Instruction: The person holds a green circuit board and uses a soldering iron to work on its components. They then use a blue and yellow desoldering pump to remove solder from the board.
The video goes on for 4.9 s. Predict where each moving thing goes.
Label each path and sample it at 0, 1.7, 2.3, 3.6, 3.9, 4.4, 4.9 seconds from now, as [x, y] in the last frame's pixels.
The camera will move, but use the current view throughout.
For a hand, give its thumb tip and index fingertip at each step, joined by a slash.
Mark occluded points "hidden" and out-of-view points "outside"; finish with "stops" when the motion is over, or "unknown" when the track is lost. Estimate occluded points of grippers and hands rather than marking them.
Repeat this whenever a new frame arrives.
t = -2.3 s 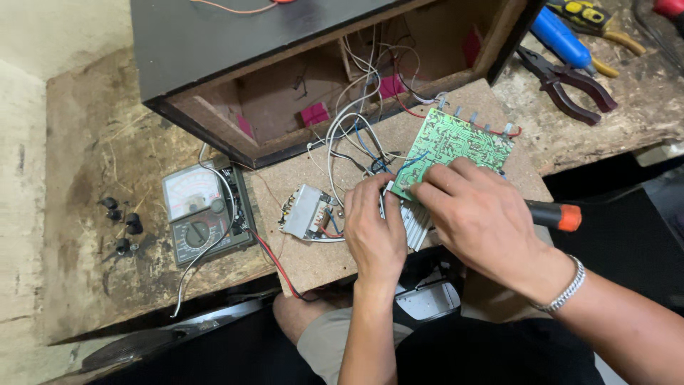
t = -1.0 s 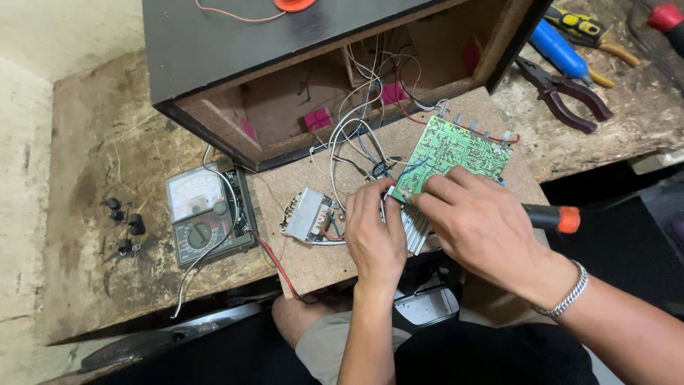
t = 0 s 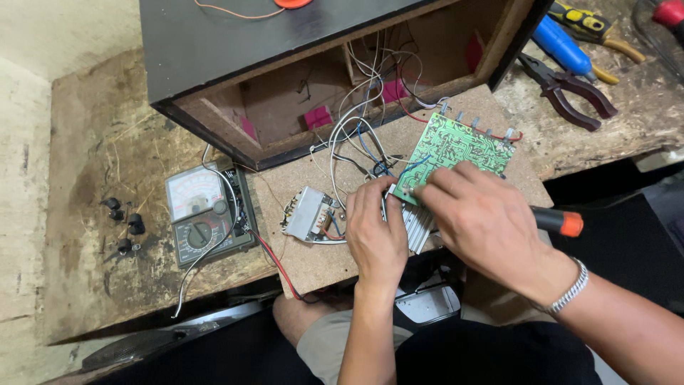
green circuit board with heatsink: [451, 165] [450, 173] [447, 177] [441, 179] stops
black utility knife with orange end: [543, 218] hidden [626, 27] hidden hidden hidden hidden
orange soldering iron: hidden hidden hidden outside [517, 260] [522, 247] [508, 265]
orange and yellow solder spool: [293, 2] [293, 2] [293, 2] [482, 289] [489, 312] [392, 275] [375, 253]
left hand: [389, 195]/[392, 180] [403, 203]/[405, 182] [423, 219]/[417, 198] [487, 271]/[495, 273] [500, 296]/[500, 287] [389, 256]/[394, 255] [369, 234]/[372, 231]
right hand: [432, 207]/[432, 205] [636, 153]/[620, 142] [612, 15]/outside outside/[670, 157] [510, 287]/[518, 279] [528, 303]/[531, 254] [532, 290]/[528, 265]

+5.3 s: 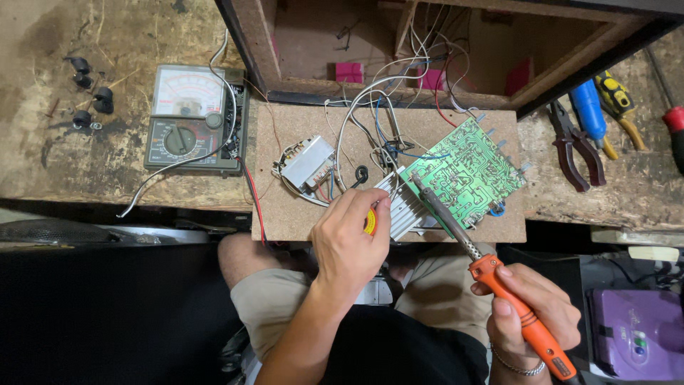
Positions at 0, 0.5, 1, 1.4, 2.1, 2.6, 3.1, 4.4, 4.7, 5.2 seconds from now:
orange and yellow solder spool: [370, 222] [376, 217] [377, 215] [378, 215] [382, 214] [378, 213] [379, 212] [387, 211] stops
left hand: [381, 199]/[385, 198] [387, 194]/[392, 193] [387, 193]/[391, 191] [388, 193]/[393, 191] [392, 191]/[396, 190] [391, 192]/[391, 189] [394, 193]/[390, 186] [400, 197]/[397, 182] stops
right hand: [502, 301]/[504, 275] [497, 301]/[501, 275] [505, 302]/[508, 277] [502, 302]/[504, 275] [502, 304]/[505, 275] [507, 306]/[509, 278] [511, 305]/[514, 277] [520, 300]/[519, 278] stops

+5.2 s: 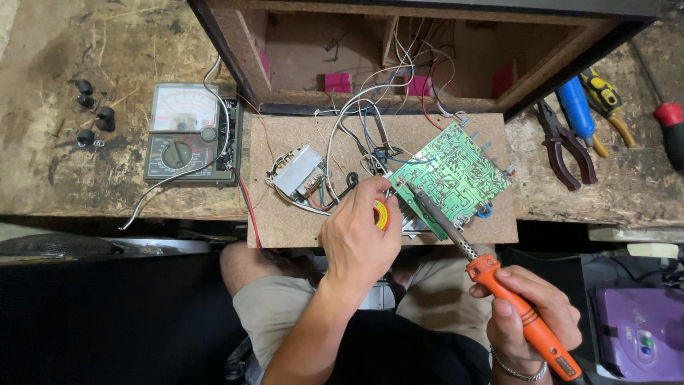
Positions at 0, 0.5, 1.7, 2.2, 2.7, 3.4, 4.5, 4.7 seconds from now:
green circuit board with heatsink: [444, 182] [444, 182] [444, 182] [444, 182] [444, 184] [433, 190] [432, 201] [432, 200]
orange soldering iron: [484, 269] [490, 267] [620, 176] [600, 172] stops
orange and yellow solder spool: [381, 214] [427, 315] outside outside stops
left hand: [389, 198]/[386, 186] [447, 302]/[441, 287] outside unknown
right hand: [505, 302]/[505, 278] [474, 299]/[493, 286] [581, 196]/[603, 177] [564, 193]/[588, 176] stops

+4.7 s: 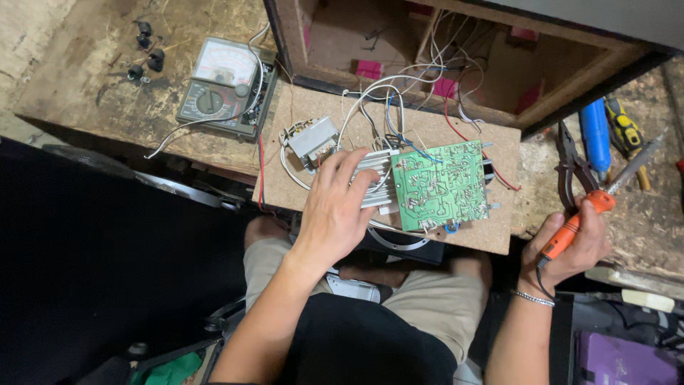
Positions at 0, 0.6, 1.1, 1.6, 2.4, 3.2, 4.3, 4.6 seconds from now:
orange soldering iron: [598, 202] [599, 199] [602, 206] [600, 202] [635, 252] [629, 117] [553, 307] [646, 294]
blue and yellow desoldering pump: [594, 132] [594, 132] [594, 132] [594, 132] [594, 132] [594, 121] [408, 261] [442, 325]
left hand: [371, 210]/[372, 181] [374, 205]/[376, 178] [374, 199]/[379, 176] [368, 186]/[380, 184] [301, 213]/[292, 199] [333, 244]/[334, 236] [466, 289]/[466, 271] [430, 323]/[419, 307]
right hand: [560, 216]/[586, 204] [562, 214]/[588, 201] [560, 215]/[588, 205] [557, 213]/[587, 203] [592, 273]/[627, 259] [595, 141]/[626, 109] [483, 327]/[546, 332] outside/[628, 311]

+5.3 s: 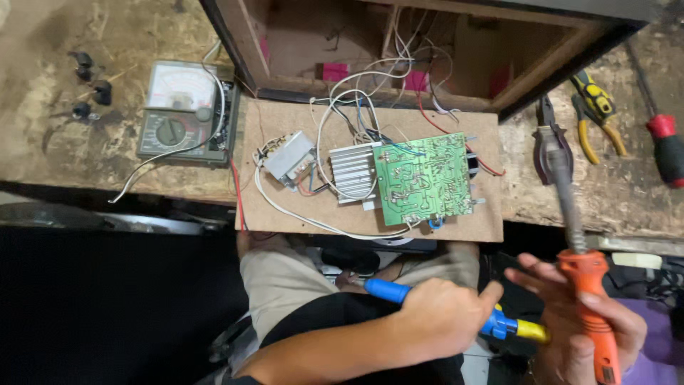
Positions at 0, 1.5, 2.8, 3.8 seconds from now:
green circuit board with heatsink: [415, 179] [418, 173] [438, 129] [427, 122]
orange soldering iron: [585, 271] [639, 248] [623, 178] [605, 182]
blue and yellow desoldering pump: [460, 310] [648, 157] [596, 121] [586, 116]
left hand: [470, 319]/[488, 286] [364, 210]/[363, 186] [365, 131]/[367, 153] [369, 122]/[356, 162]
right hand: [582, 342]/[584, 301] [624, 204]/[635, 208] [598, 171]/[621, 162] [588, 166]/[609, 157]

